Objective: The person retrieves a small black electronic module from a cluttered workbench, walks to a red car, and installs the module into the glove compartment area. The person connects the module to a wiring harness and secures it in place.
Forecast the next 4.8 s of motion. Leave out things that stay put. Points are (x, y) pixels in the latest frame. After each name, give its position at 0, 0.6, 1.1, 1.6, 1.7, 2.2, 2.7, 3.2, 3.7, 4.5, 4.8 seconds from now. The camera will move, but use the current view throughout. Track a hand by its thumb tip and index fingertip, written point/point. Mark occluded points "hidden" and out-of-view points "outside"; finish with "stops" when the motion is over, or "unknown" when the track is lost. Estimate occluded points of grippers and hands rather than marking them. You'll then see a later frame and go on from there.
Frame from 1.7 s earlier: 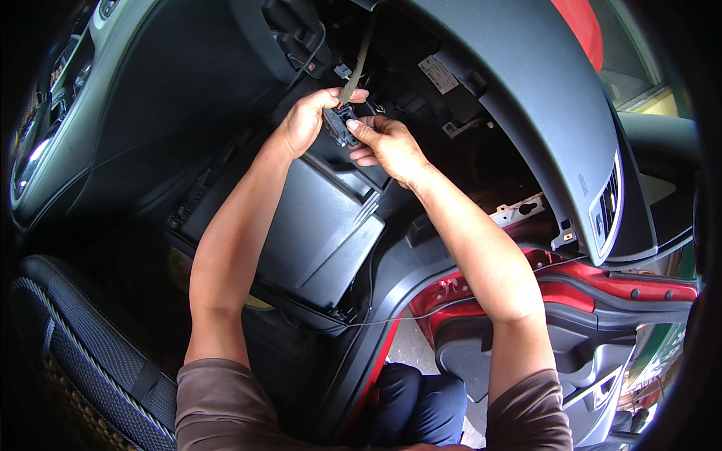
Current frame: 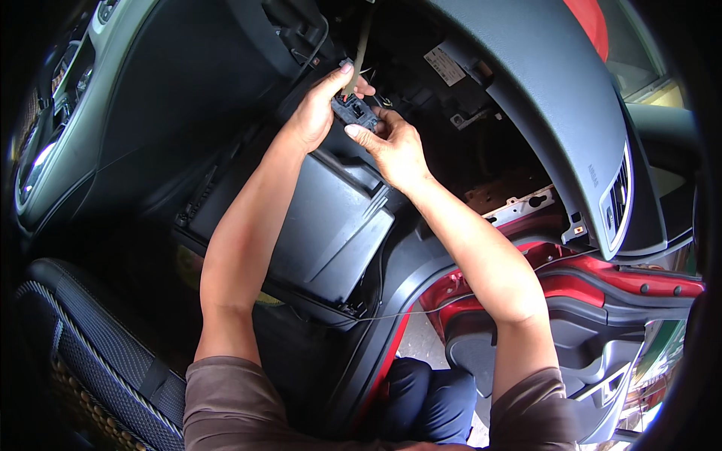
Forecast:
black electronic module with metal fins: (358, 116) (366, 121) (366, 120) (377, 116) (381, 116) (378, 120) (391, 120) (395, 126) (395, 137) stops
left hand: (344, 65)/(366, 83) (351, 64)/(369, 84) (338, 58)/(367, 87) (352, 60)/(377, 91) (357, 63)/(381, 91) (362, 80)/(381, 93) (374, 83)/(391, 90) (385, 93)/(392, 113) (380, 98)/(384, 119) stops
right hand: (348, 131)/(374, 114) (351, 154)/(386, 118) (359, 150)/(390, 115) (377, 145)/(403, 107) (384, 143)/(406, 108) (391, 146)/(403, 109) (377, 150)/(413, 113) (398, 137)/(406, 113) (404, 138)/(400, 127) stops

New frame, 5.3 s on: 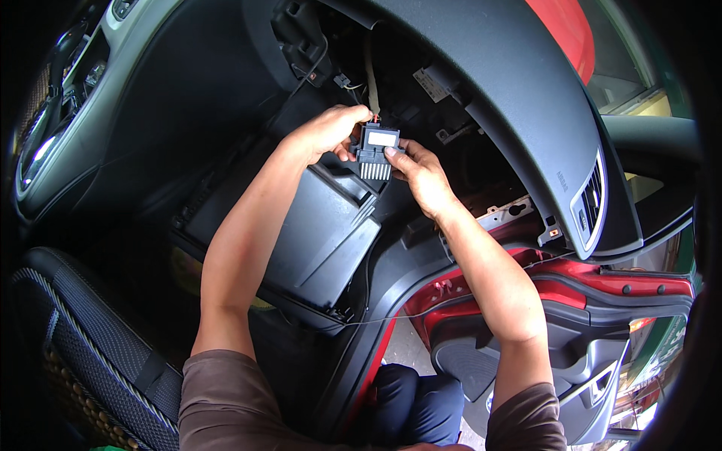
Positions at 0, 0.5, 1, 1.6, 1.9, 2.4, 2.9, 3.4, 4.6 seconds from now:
black electronic module with metal fins: (378, 151) (379, 151) (376, 150) (381, 132) (376, 126) (371, 131) (346, 128) (350, 138) (315, 117)
left hand: (368, 114)/(371, 132) (366, 113)/(371, 132) (366, 113)/(371, 133) (363, 118)/(382, 112) (356, 118)/(378, 108) (348, 127)/(373, 109) (333, 124)/(348, 107) (347, 138)/(353, 117) (304, 130)/(304, 93)
right hand: (387, 149)/(383, 144) (386, 148)/(385, 144) (386, 146)/(381, 145) (376, 145)/(399, 123) (368, 140)/(391, 116) (369, 153)/(396, 123) (348, 197)/(364, 160) (348, 235)/(362, 191) (312, 381)/(314, 375)

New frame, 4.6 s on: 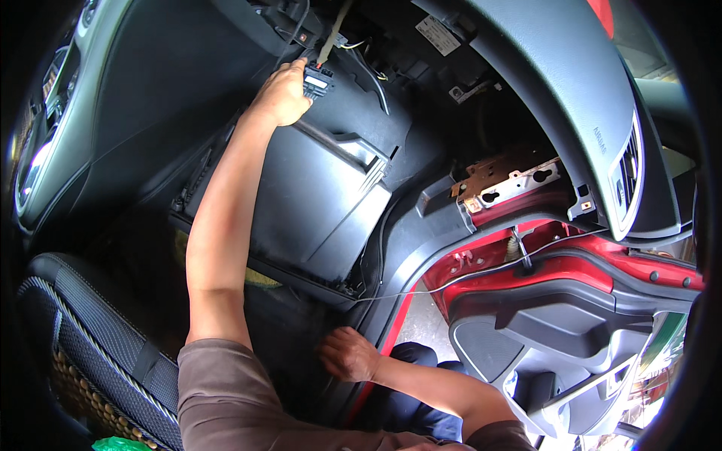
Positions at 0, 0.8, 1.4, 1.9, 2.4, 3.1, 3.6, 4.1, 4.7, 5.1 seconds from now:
black electronic module with metal fins: (316, 82) (305, 78) stops
left hand: (304, 96)/(302, 58) (317, 121)/(299, 71) (271, 315)/(246, 323) (169, 391)/(163, 396) (163, 389)/(151, 387) outside outside outside outside outside
right hand: (324, 360)/(326, 354) (308, 358)/(311, 351) (302, 351)/(305, 343) (302, 348)/(303, 338) (302, 345)/(304, 334) (298, 337)/(300, 325) (296, 330)/(297, 319) (296, 333)/(297, 321) stops

